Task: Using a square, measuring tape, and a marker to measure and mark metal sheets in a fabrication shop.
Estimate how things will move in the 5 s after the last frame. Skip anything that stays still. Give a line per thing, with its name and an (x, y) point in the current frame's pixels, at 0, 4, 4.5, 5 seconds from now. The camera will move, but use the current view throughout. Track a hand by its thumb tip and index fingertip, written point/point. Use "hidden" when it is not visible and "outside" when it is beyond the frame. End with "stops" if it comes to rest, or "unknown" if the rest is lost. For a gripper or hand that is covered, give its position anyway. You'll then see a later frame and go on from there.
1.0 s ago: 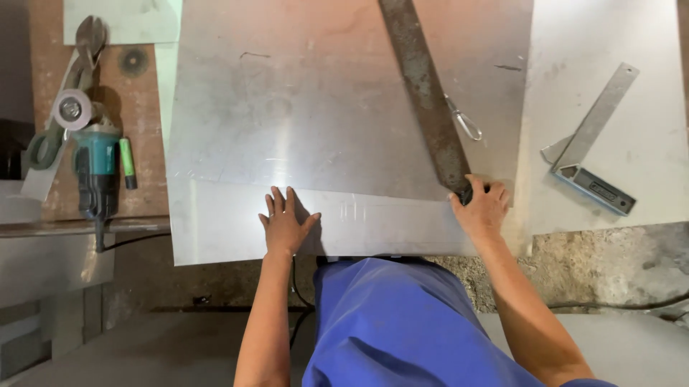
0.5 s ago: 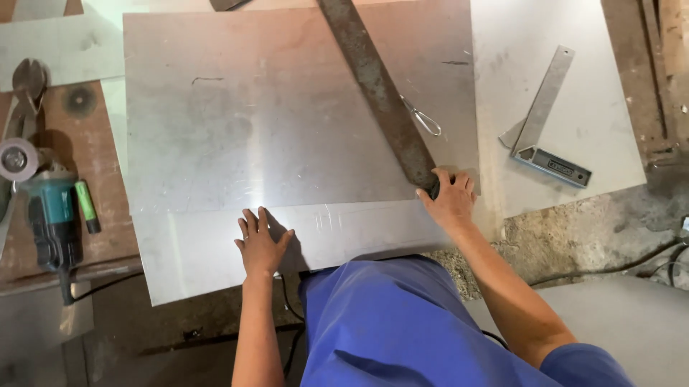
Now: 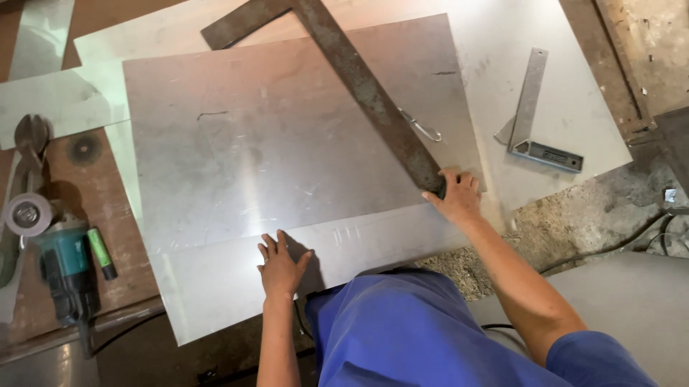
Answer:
small steel try square: (523, 124) (523, 124) (529, 83) (568, 66)
black and green tape measure: hidden (530, 116) (534, 108) (579, 97)
right hand: (424, 198)/(442, 172) (524, 133)/(535, 104) (512, 131)/(512, 111) (527, 117)/(529, 94)

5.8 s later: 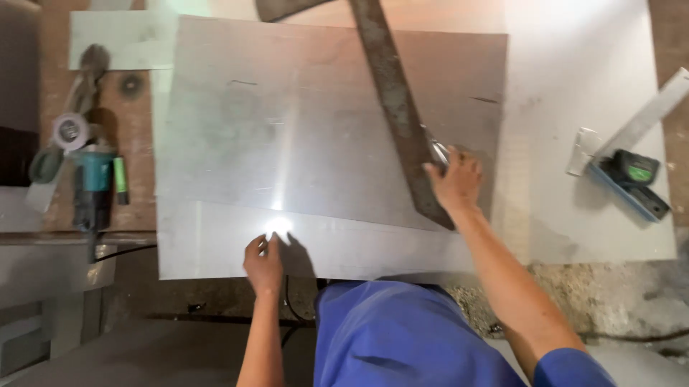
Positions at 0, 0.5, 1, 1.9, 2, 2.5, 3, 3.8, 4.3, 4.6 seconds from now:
large rusty L-shaped square: (394, 97) (394, 97) (394, 97) (404, 73) (426, 76) (581, 99) (539, 188) (474, 129) stops
metal scriber with loop handle: (437, 148) (452, 160) (513, 175) (524, 169) stops
green marker: (121, 180) (121, 180) (121, 180) (121, 180) (121, 180) (121, 180) (121, 180) (125, 174) (277, 209) (304, 209)
black marker cap: (123, 198) (123, 198) (123, 198) (123, 198) (123, 198) (123, 198) (123, 198) (207, 217) (267, 230) (293, 237)
left hand: (273, 238)/(262, 237) (244, 213)/(248, 212) (244, 215)/(249, 216) (285, 225)/(297, 230) (285, 225)/(298, 230) (298, 235)/(306, 244) (197, 238)/(199, 240) (137, 186)/(138, 192) (266, 230)/(252, 232) (288, 232)/(279, 248)
right hand: (428, 169)/(452, 149) (448, 171)/(452, 169) (526, 174)/(525, 177) (428, 192)/(462, 173) (440, 189)/(475, 172) (546, 204)/(589, 201) (544, 202)/(567, 207) (270, 221)/(281, 214) (258, 201)/(263, 211) (288, 207)/(301, 216)

